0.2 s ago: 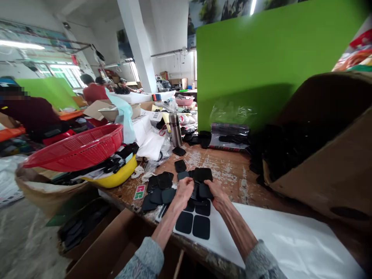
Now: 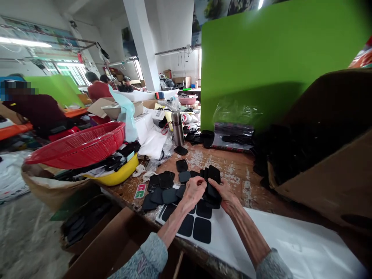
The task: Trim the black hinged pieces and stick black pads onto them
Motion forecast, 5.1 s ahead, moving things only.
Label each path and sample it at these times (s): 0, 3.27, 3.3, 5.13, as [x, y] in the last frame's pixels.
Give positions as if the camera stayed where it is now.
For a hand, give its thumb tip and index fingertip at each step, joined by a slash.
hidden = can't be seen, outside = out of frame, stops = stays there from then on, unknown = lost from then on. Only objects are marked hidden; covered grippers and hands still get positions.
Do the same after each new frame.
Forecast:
stack of black padded pieces: [209, 186] [173, 182] [172, 182] hidden
left hand: [207, 182]/[208, 185] [172, 174]/[173, 177] [172, 174]/[173, 177] [129, 232]/[129, 228]
right hand: [210, 179]/[213, 178] [179, 174]/[180, 172] [179, 174]/[181, 171] unknown

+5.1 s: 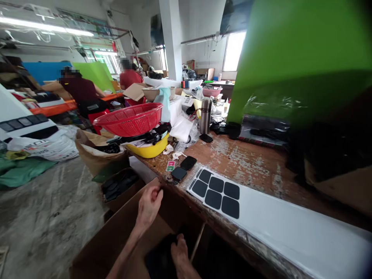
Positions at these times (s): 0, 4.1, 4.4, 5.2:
large cardboard box of black pieces: [340, 159] hidden outside outside
black hinged piece: hidden [264, 197] [251, 198] [235, 168]
left hand: [166, 194]/[164, 192] outside [255, 206]/[256, 194] [286, 188]/[289, 184]

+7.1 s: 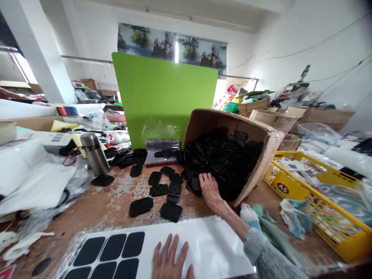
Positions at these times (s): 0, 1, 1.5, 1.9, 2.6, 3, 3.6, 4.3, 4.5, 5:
white sheet with black pads: [163, 252] [163, 252] [163, 252] [163, 252] [173, 263] [173, 262] [175, 259] stops
heap of black hinged pieces: [201, 183] [172, 191] [168, 194] [175, 197] stops
black hinged piece: hidden hidden hidden hidden hidden hidden [169, 210] outside outside outside
left hand: [180, 259]/[187, 244] [190, 264]/[189, 242] [188, 265]/[188, 241] [186, 265]/[181, 237] outside outside/[142, 266] [159, 238]/[160, 235] outside/[169, 255] outside/[172, 269] outside
right hand: [204, 185]/[198, 177] [206, 167]/[204, 161] [187, 189]/[182, 181] [215, 250]/[209, 228] outside/[212, 263] [188, 243]/[181, 227] [172, 214]/[167, 204] outside outside outside

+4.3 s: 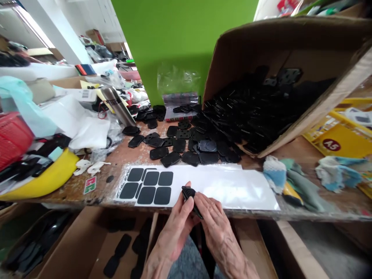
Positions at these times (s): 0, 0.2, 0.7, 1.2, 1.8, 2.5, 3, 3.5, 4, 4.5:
yellow utility knife: [292, 193] [292, 193] [292, 193] [292, 193] [292, 193] [292, 193] [288, 183] [297, 187] [282, 201] [197, 200]
black hinged piece: [191, 200] [196, 212] [206, 226] [202, 220] [199, 207] [192, 191] [194, 201] [187, 187] [185, 186] [171, 184]
left hand: [190, 198]/[191, 183] [193, 207]/[194, 191] [196, 225]/[199, 217] [182, 214]/[188, 208] [180, 203]/[185, 200] [174, 188]/[182, 179] [187, 186]/[189, 181] [178, 176]/[184, 169] [175, 176]/[179, 168] [179, 184]/[180, 170]
right hand: [205, 217]/[195, 199] [209, 228]/[200, 210] [227, 225]/[221, 223] [243, 221]/[230, 204] [233, 200]/[220, 190] [218, 194]/[210, 189] [284, 186]/[279, 176] [306, 183]/[293, 182] [282, 194]/[272, 188] [207, 206]/[192, 189]

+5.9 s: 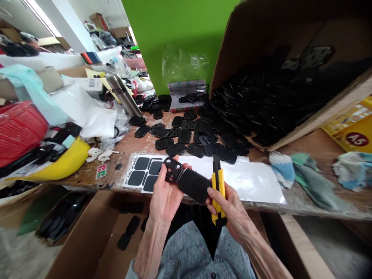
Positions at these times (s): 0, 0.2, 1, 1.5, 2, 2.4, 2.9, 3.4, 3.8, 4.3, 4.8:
yellow utility knife: [218, 192] [218, 191] [229, 156] [228, 174] [231, 183] [240, 183] [243, 187] [233, 195] [211, 186] [194, 199] [230, 155]
black hinged piece: [187, 179] [187, 179] [180, 143] [180, 143] [180, 143] [180, 143] [180, 143] [180, 143] [180, 143] [180, 143] hidden
black hinged piece: hidden hidden hidden [214, 169] [204, 186] [207, 184] [202, 187] [203, 184] [181, 181] [178, 184] [177, 157]
left hand: [167, 166]/[177, 157] [171, 167]/[178, 159] [168, 138]/[164, 135] [212, 161]/[212, 154] [198, 178]/[207, 182] [196, 183]/[201, 183] [182, 183]/[191, 175] [177, 177]/[189, 167] [182, 174]/[187, 167] [181, 179]/[186, 170] [168, 145]/[171, 140]
right hand: [210, 187]/[210, 187] [211, 185]/[210, 184] [229, 159]/[229, 152] [220, 178]/[218, 168] [228, 189]/[222, 182] [226, 183]/[228, 187] [234, 183]/[232, 182] [227, 184]/[227, 186] [216, 192]/[209, 177] [217, 201]/[195, 185] [227, 159]/[226, 157]

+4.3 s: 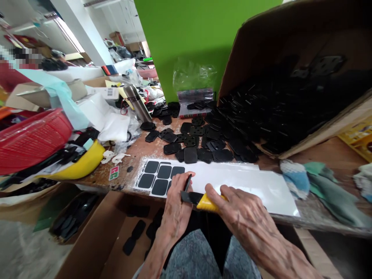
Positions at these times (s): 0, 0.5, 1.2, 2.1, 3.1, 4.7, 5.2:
yellow utility knife: [206, 202] [239, 161] [230, 149] [227, 196] [255, 246] hidden hidden
black hinged piece: [187, 188] [187, 162] [188, 148] [188, 148] [188, 148] hidden hidden
black hinged piece: hidden hidden [221, 153] [215, 181] [199, 247] hidden hidden
left hand: [192, 183]/[197, 175] [179, 150]/[182, 145] [203, 155]/[201, 154] [221, 190]/[211, 170] [196, 227]/[211, 242] [222, 149]/[219, 146] [222, 148]/[224, 141]
right hand: [228, 207]/[206, 190] [237, 166]/[235, 163] [228, 154]/[228, 149] [225, 197]/[222, 190] [234, 246]/[227, 231] unknown

